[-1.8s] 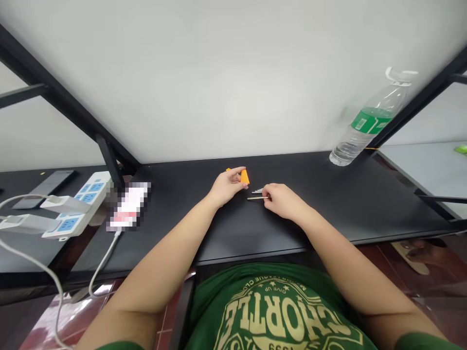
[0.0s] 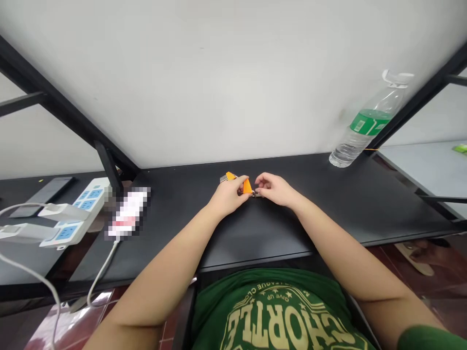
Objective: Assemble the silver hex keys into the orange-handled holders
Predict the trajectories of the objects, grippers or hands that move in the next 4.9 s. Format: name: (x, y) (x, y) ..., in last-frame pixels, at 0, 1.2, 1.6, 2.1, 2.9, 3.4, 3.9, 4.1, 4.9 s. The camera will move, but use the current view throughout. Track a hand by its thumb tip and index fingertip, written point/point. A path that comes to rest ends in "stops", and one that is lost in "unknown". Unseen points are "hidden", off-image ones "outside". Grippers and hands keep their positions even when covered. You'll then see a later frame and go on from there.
left hand: (248, 195)/(250, 180) (246, 193)/(247, 179) (247, 193)/(248, 179) (250, 194)/(252, 182) (248, 194)/(250, 180) (250, 196)/(253, 183) (253, 198)/(254, 191) (253, 197)/(254, 185) (251, 196)/(253, 183)
right hand: (258, 192)/(256, 189) (266, 190)/(263, 194) (266, 188)/(261, 192) (265, 194)/(258, 193) (271, 198)/(269, 200) (265, 191)/(263, 193) (261, 192)/(253, 194) (266, 188)/(260, 190) (273, 195)/(272, 197)

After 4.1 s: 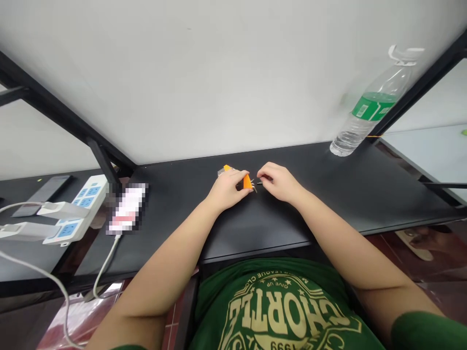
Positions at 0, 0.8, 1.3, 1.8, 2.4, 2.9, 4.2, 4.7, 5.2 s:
thin silver hex key: hidden hidden hidden hidden hidden (265, 182) (259, 179) (256, 179) (254, 180)
right hand: (264, 179)/(258, 181) (272, 186)/(270, 189) (265, 178)/(261, 183) (264, 180)/(255, 183) (255, 182)/(257, 187) (270, 180)/(268, 182) (268, 185)/(266, 186) (265, 179)/(261, 184) (262, 183)/(256, 186)

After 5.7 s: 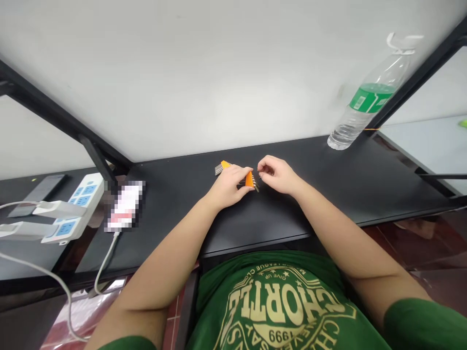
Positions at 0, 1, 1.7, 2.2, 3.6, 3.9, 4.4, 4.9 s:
right hand: (263, 175)/(261, 174) (264, 179)/(261, 181) (263, 173)/(258, 179) (257, 178)/(254, 180) (262, 177)/(261, 181) (262, 176)/(259, 181) (261, 174)/(256, 180) (258, 175)/(252, 180)

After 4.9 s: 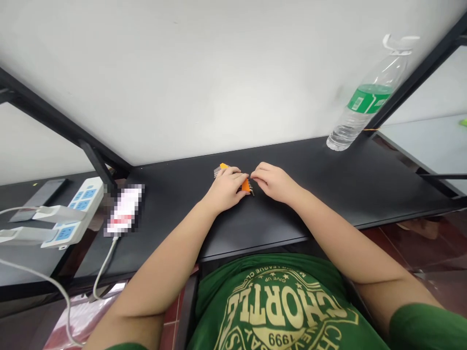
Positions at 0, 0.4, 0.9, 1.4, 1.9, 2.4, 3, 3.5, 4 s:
orange hex key holder: (247, 187) (252, 188) (250, 180) (271, 161) (275, 157) stops
orange hex key holder: (223, 166) (223, 166) (223, 166) (225, 169) (240, 174) (242, 177) (244, 179) (242, 180) (232, 180)
bunch of silver hex keys: hidden hidden hidden hidden (245, 175) (248, 179) (251, 181) (251, 178) (258, 173)
left hand: (247, 191)/(250, 179) (253, 193)/(256, 182) (251, 186)/(256, 168) (230, 173)/(224, 164) (243, 181)/(241, 170) (246, 183)/(243, 176) (247, 185)/(244, 180) (245, 186)/(241, 184) (236, 186)/(233, 184)
right hand: (257, 178)/(251, 182) (254, 179)/(252, 182) (246, 180)/(252, 180) (270, 166)/(270, 162) (246, 178)/(245, 172) (248, 185)/(248, 176) (253, 184)/(250, 180) (255, 178)/(252, 181) (266, 173)/(267, 180)

